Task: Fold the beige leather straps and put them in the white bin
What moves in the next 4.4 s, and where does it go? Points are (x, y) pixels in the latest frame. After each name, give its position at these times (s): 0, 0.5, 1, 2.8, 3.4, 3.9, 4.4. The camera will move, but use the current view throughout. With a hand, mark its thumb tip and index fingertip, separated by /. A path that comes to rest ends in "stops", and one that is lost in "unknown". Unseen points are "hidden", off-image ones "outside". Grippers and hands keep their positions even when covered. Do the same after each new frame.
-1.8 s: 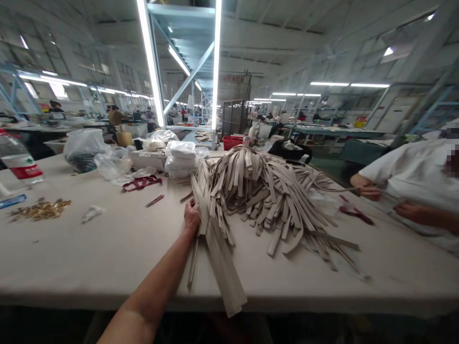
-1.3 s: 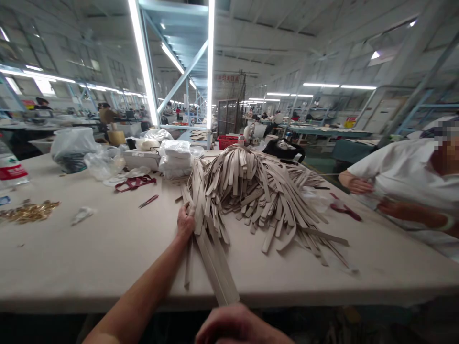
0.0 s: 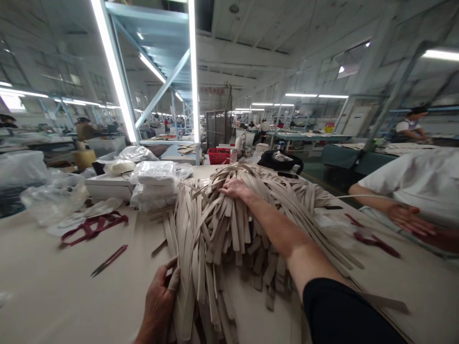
small bundle of beige leather straps: (195, 263) (196, 264) (197, 261) (169, 248) stops
large pile of beige leather straps: (251, 215) (257, 218) (261, 213) (249, 219) (245, 223) (249, 227) (252, 231)
left hand: (177, 269)/(177, 261) (179, 266)/(178, 258) (179, 266)/(178, 258) (224, 212)/(217, 206) (218, 241)/(210, 228) outside outside
right hand: (218, 191)/(224, 192) (233, 190)/(232, 180) (194, 194)/(198, 191) (245, 195)/(254, 186) (251, 219)/(263, 204) unknown

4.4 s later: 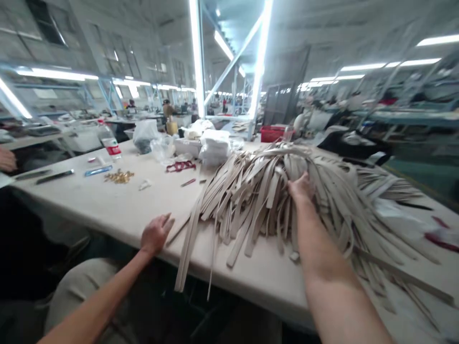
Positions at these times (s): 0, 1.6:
left hand: (171, 220)/(170, 218) (198, 192)/(203, 184)
right hand: (288, 182)/(305, 175) (282, 155)/(286, 157)

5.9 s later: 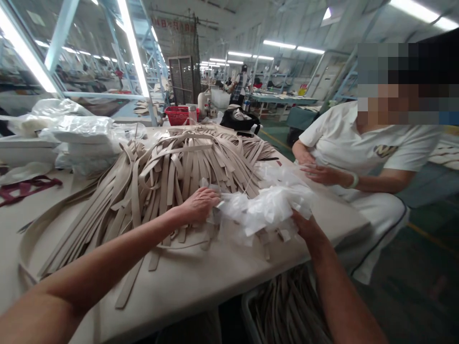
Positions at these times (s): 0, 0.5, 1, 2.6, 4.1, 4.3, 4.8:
large bunch of translucent plastic strips: (262, 205) (290, 207) (292, 215) (281, 209) hidden hidden (258, 202)
small bunch of white plastic strips: hidden hidden hidden hidden hidden (140, 149) (133, 170)
right hand: (285, 206)/(282, 198) (311, 205)/(310, 196) (317, 210)/(316, 202) (246, 195)/(248, 188) unknown

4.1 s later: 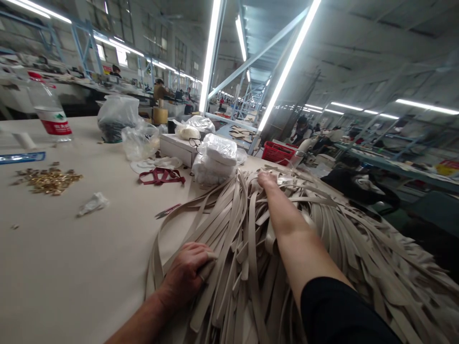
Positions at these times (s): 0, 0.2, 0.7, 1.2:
small bunch of white plastic strips: hidden (253, 184) (266, 220) (254, 257)

